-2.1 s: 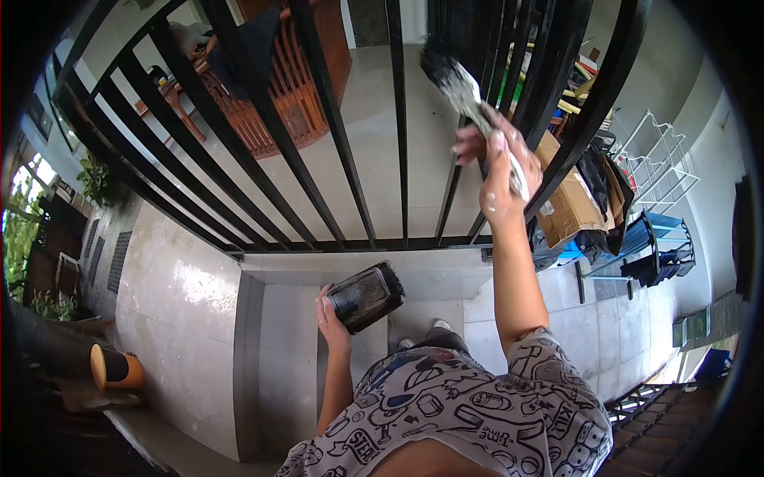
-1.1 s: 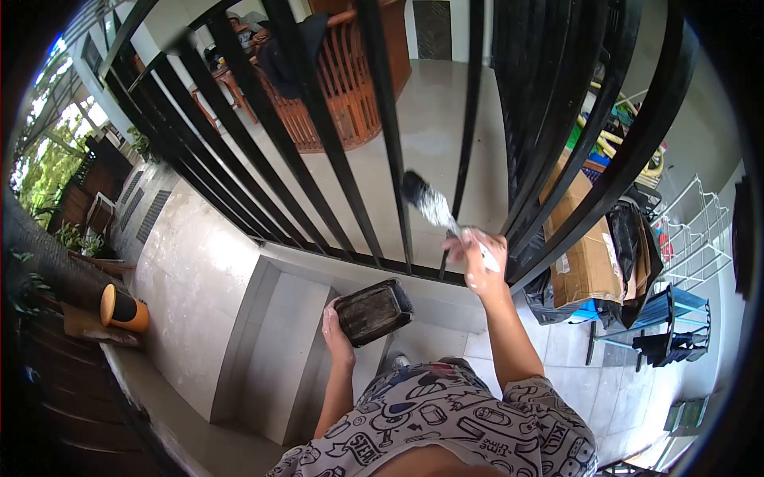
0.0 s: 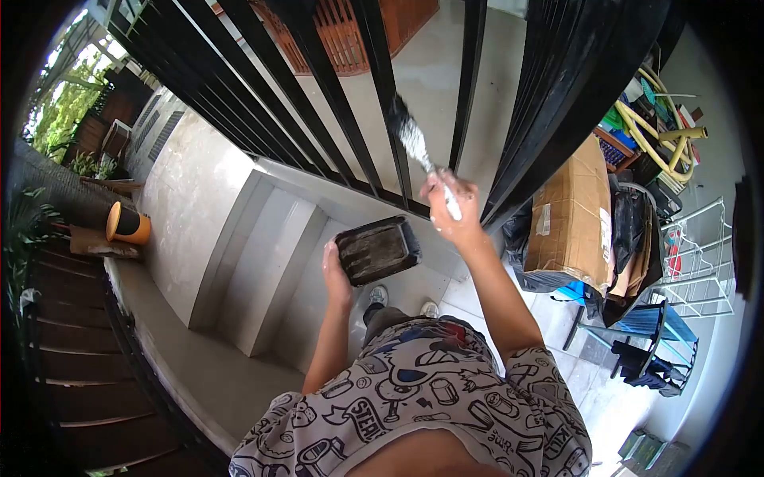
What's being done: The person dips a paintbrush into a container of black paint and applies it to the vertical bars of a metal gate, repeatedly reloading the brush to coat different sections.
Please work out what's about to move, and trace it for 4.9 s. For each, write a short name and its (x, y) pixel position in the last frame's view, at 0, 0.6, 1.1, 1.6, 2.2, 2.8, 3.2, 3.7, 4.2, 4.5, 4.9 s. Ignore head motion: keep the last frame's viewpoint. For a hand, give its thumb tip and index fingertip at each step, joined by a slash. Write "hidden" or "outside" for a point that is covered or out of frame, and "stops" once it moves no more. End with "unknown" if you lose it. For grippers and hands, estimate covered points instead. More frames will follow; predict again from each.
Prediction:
white paintbrush with black bristles: (421, 155) (437, 173) (421, 195) (449, 151) (537, 158) (527, 218) (538, 311) (622, 225) (616, 112) (643, 99) (619, 108)
black rectangular paint container: (376, 250) (381, 255) (377, 256) (385, 250) (396, 259) (437, 287) (445, 361) (540, 304) (565, 270) (559, 268) (556, 265)
left hand: (330, 244)/(345, 235) (334, 250)/(349, 240) (331, 255)/(344, 244) (338, 246)/(353, 235) (349, 252)/(363, 243) (386, 285)/(398, 269) (398, 374)/(408, 356) (503, 306)/(510, 291) (533, 272)/(537, 257) (528, 270)/(530, 255) (524, 265)/(526, 252)
right hand: (433, 181)/(429, 187) (446, 199)/(448, 204) (425, 196)/(434, 203) (455, 177)/(450, 184) (526, 202)/(518, 201) (535, 252)/(530, 240) (561, 316)/(536, 315) (631, 256)/(632, 230) (630, 134)/(620, 120) (649, 133)/(642, 119) (633, 142)/(627, 136)

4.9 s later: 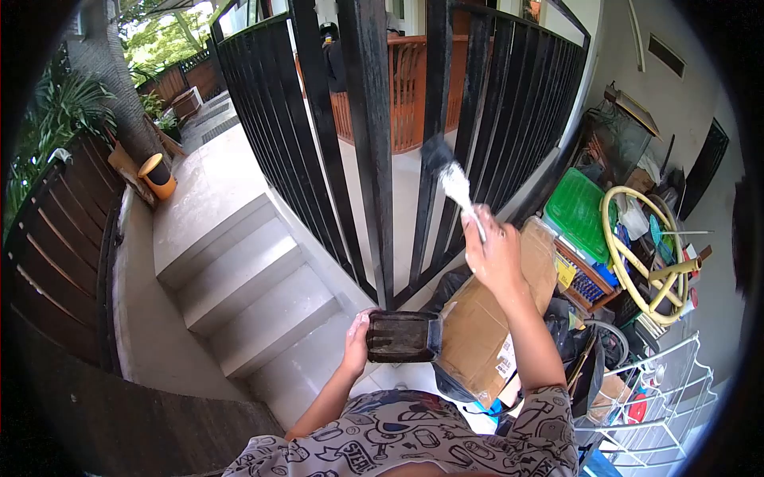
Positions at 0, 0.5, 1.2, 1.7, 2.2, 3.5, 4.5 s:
white paintbrush with black bristles: (456, 188) (446, 174) (424, 245) (436, 222) (437, 210) (445, 196) (433, 236)
right hand: (466, 221)/(470, 218) (463, 208)/(464, 211) (438, 263)/(447, 264) (450, 252)/(454, 248) (457, 241)/(452, 228) (462, 234)/(461, 235) (453, 247)/(454, 245)

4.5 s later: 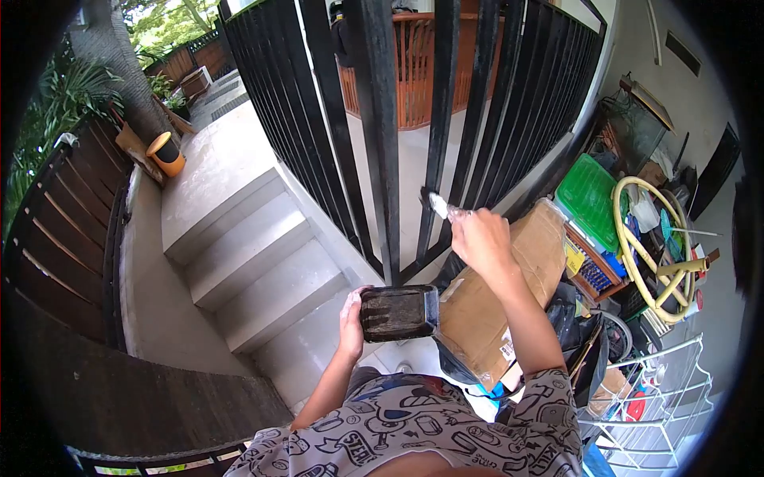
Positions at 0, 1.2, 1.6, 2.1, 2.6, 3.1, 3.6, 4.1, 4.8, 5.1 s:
white paintbrush with black bristles: (441, 206) (438, 189) (441, 201) (440, 203) (436, 240) (430, 248) (434, 251) (434, 250) (436, 275) (480, 201)
black rectangular paint container: (399, 312) (384, 296) (384, 298) (377, 295) (374, 296) (371, 298) (371, 301) (366, 304) (368, 309) (379, 308)
left hand: (356, 299)/(370, 290) (346, 272)/(363, 270) (348, 275)/(364, 274) (338, 272)/(355, 270) (335, 274)/(352, 272) (332, 277)/(348, 274) (332, 277)/(348, 275) (328, 279)/(344, 276) (332, 285)/(348, 282) (338, 285)/(355, 282)
right hand: (461, 218)/(462, 217) (461, 211)/(456, 192) (460, 231)/(456, 219) (453, 243)/(447, 234) (447, 264)/(446, 253) (440, 271)/(442, 268) (442, 272)/(444, 260) (441, 274)/(443, 264) (431, 276)/(433, 279) (489, 229)/(499, 202)

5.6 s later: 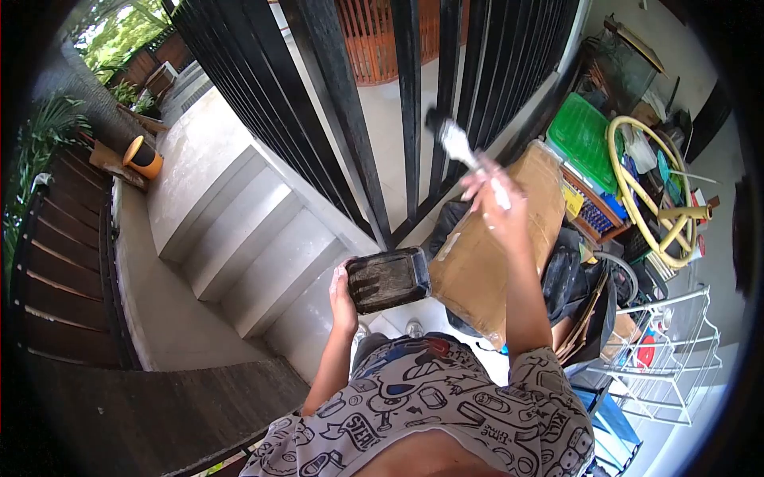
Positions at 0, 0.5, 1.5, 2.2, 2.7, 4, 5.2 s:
white paintbrush with black bristles: (462, 151) (441, 208) (429, 253) (451, 150) (481, 159) (444, 150) (477, 135)
black rectangular paint container: (387, 280) (380, 285) (352, 323) (386, 295) (399, 277) (413, 267) (422, 264)
left hand: (341, 271)/(355, 262) (333, 276)/(348, 265) (307, 312)/(323, 302) (338, 289)/(353, 277) (350, 277)/(363, 264) (364, 267)/(372, 253) (369, 262)/(382, 249)
right hand: (483, 177)/(476, 155) (448, 220)/(446, 219) (444, 249)/(439, 257) (463, 171)/(458, 155) (506, 183)/(501, 164) (467, 169)/(459, 153) (498, 163)/(493, 141)

